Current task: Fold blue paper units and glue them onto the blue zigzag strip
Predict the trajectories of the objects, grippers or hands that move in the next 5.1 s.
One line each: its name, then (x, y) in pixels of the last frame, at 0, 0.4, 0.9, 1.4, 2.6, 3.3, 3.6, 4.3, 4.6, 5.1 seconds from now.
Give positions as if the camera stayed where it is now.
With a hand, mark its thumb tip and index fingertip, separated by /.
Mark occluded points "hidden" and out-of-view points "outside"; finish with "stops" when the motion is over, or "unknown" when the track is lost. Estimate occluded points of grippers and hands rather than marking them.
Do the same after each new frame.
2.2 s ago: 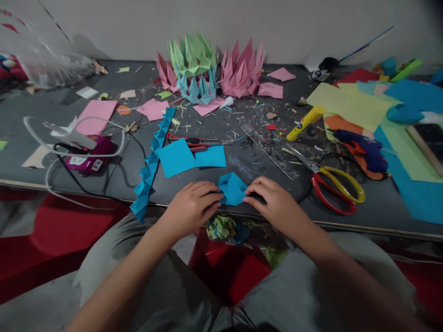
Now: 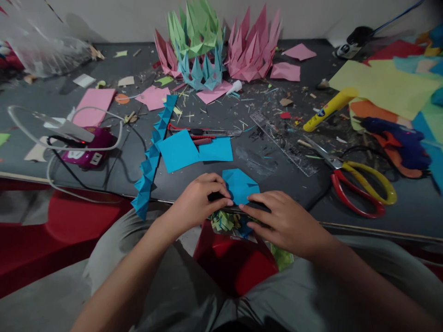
left hand: (233, 202)/(232, 201) (233, 197)/(231, 199) (234, 197)/(231, 198) (232, 196)/(231, 197) (227, 216)/(236, 202) (222, 212)/(229, 202) (235, 221)/(243, 209) (236, 220)/(244, 207) (238, 223)/(245, 208) (243, 224)/(246, 206)

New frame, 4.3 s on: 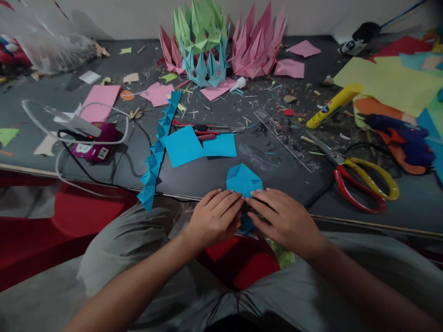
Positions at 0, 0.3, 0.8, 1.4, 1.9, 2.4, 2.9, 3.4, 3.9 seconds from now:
folded blue paper unit: (244, 181) (244, 181) (244, 182) (246, 187) (248, 189) (246, 186) (244, 187) (245, 183) (245, 182)
left hand: (239, 213)/(246, 201) (241, 216)/(248, 201) (246, 218)/(249, 200) (239, 199)/(237, 188) (243, 203)/(237, 179) (244, 207)/(238, 170) (237, 191)/(248, 179) (242, 202)/(241, 196) (243, 198)/(241, 197)
right hand: (252, 212)/(246, 201) (255, 209)/(251, 202) (255, 210)/(250, 203) (264, 195)/(247, 182) (269, 202)/(258, 201) (257, 203)/(249, 202) (263, 196)/(247, 190) (254, 205)/(248, 202) (256, 194)/(256, 201)

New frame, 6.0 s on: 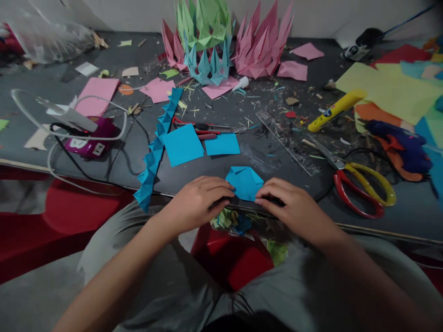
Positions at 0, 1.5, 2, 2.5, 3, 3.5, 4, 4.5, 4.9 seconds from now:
left hand: (229, 201)/(235, 196) (243, 203)/(241, 200) (238, 195)/(241, 194) (234, 196)/(240, 197) (227, 195)/(240, 194) (238, 199)/(237, 199) (241, 199)/(238, 200) stops
right hand: (258, 198)/(257, 202) (258, 208)/(247, 202) (252, 206)/(244, 201) (247, 209)/(244, 202) (253, 210)/(250, 206) (255, 205)/(249, 199) (257, 211)/(248, 202) stops

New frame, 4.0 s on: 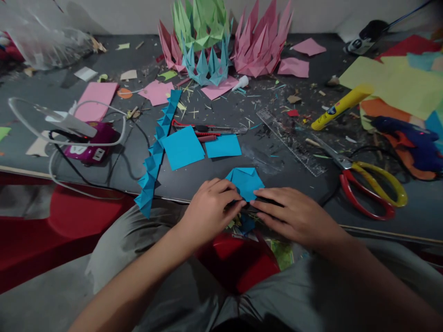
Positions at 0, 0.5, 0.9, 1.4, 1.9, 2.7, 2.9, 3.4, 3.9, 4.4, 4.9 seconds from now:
left hand: (244, 202)/(241, 204) (243, 199)/(241, 200) (243, 200)/(240, 202) (243, 199)/(239, 203) (238, 198)/(241, 200) (234, 213)/(246, 202) (242, 221)/(253, 203) (238, 223)/(247, 202) (231, 212)/(233, 203) (237, 201)/(237, 197) (240, 202)/(243, 194)
right hand: (261, 214)/(251, 204) (260, 214)/(250, 204) (259, 215)/(250, 204) (258, 215)/(249, 205) (256, 216)/(247, 204) (260, 208)/(249, 194) (260, 207)/(249, 197) (259, 206)/(248, 198) (260, 206)/(249, 198) (258, 210)/(247, 202) (254, 211)/(244, 200)

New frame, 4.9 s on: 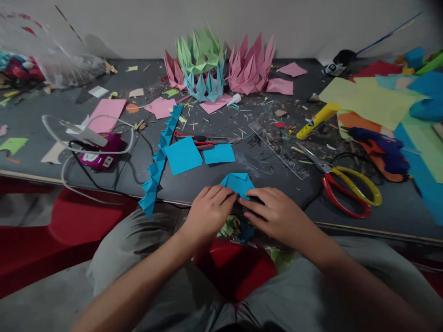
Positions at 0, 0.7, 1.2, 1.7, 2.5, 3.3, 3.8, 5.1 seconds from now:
folded blue paper unit: (237, 185) (239, 190) (238, 189) (240, 188) (239, 190) (244, 195) (246, 198) (242, 200)
left hand: (234, 203)/(237, 196) (231, 226)/(239, 205) (235, 223)/(241, 207) (237, 226)/(242, 209) (238, 206)/(236, 200) (246, 203)/(244, 190) (248, 205)/(246, 192) (238, 197)/(237, 194)
right hand: (247, 211)/(238, 202) (260, 203)/(248, 200) (248, 197)/(247, 199) (249, 210)/(239, 204) (253, 195)/(249, 191) (252, 195)/(241, 186) (255, 201)/(243, 191) (248, 199)/(241, 188)

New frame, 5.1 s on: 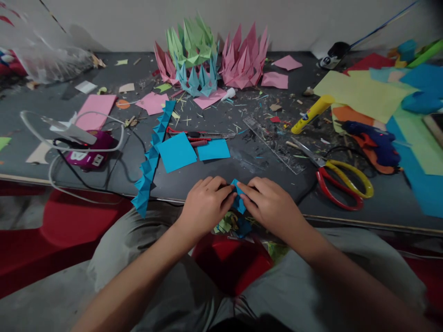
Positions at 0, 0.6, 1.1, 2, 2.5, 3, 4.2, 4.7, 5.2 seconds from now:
left hand: (233, 194)/(232, 191) (229, 207)/(228, 197) (229, 200)/(233, 199) (226, 192)/(225, 188) (227, 191)/(225, 189) (228, 195)/(238, 194) (230, 199)/(240, 196) (232, 205)/(239, 198) (231, 205)/(238, 197)
right hand: (243, 195)/(236, 185) (240, 190)/(233, 180) (248, 196)/(245, 199) (246, 192)/(247, 192) (247, 194)/(250, 192) (256, 196)/(241, 194) (258, 193)/(243, 198) (262, 199)/(244, 200) (259, 202)/(245, 198)

